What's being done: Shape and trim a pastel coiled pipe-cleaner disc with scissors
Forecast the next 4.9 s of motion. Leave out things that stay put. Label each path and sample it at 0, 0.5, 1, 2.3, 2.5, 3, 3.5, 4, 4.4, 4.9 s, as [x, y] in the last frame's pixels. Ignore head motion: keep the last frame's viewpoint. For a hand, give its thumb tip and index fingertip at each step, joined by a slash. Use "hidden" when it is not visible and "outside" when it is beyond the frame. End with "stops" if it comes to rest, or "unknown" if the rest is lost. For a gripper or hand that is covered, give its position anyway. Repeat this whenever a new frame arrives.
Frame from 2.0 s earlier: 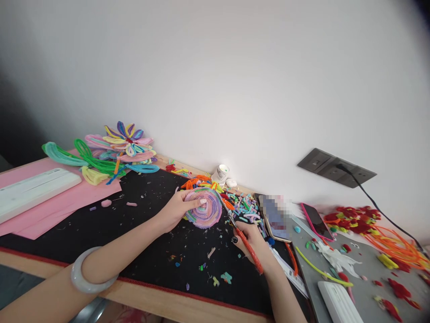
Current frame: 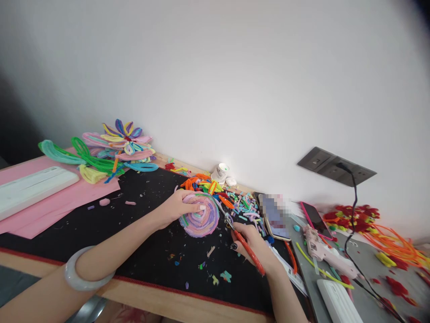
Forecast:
pastel coiled pipe-cleaner disc: [200, 214] [199, 216] [199, 217] [202, 203] [201, 203] [201, 207] [199, 207] [200, 210] stops
left hand: [206, 208]/[206, 204] [205, 211]/[205, 209] [206, 211]/[207, 209] [205, 200]/[207, 196] [205, 199]/[206, 196] [205, 201]/[207, 199] [205, 202]/[206, 200] [206, 206]/[207, 203] stops

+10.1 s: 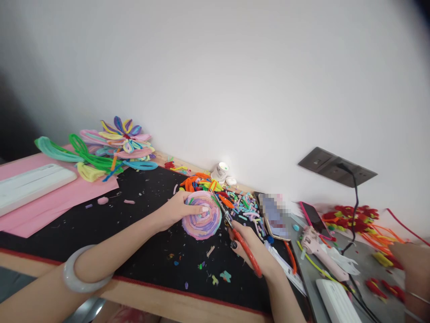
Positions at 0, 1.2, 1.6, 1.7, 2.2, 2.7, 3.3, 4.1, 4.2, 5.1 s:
left hand: [209, 211]/[209, 208] [206, 202]/[206, 202] [207, 203]/[206, 202] [207, 202]/[208, 201] [207, 203]/[207, 202] [206, 204]/[207, 203] [207, 209]/[207, 208] [207, 213]/[209, 213] [207, 212]/[209, 211] [207, 199]/[205, 200]

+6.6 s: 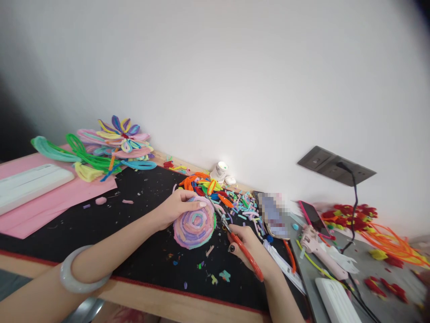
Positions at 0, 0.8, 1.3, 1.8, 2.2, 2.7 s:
pastel coiled pipe-cleaner disc: [194, 223] [192, 224] [191, 228] [198, 213] stops
right hand: [228, 246]/[238, 246] [235, 249]/[236, 249] [223, 249]/[239, 250] [226, 237]/[242, 242] [230, 244]/[238, 245] [229, 239]/[241, 244]

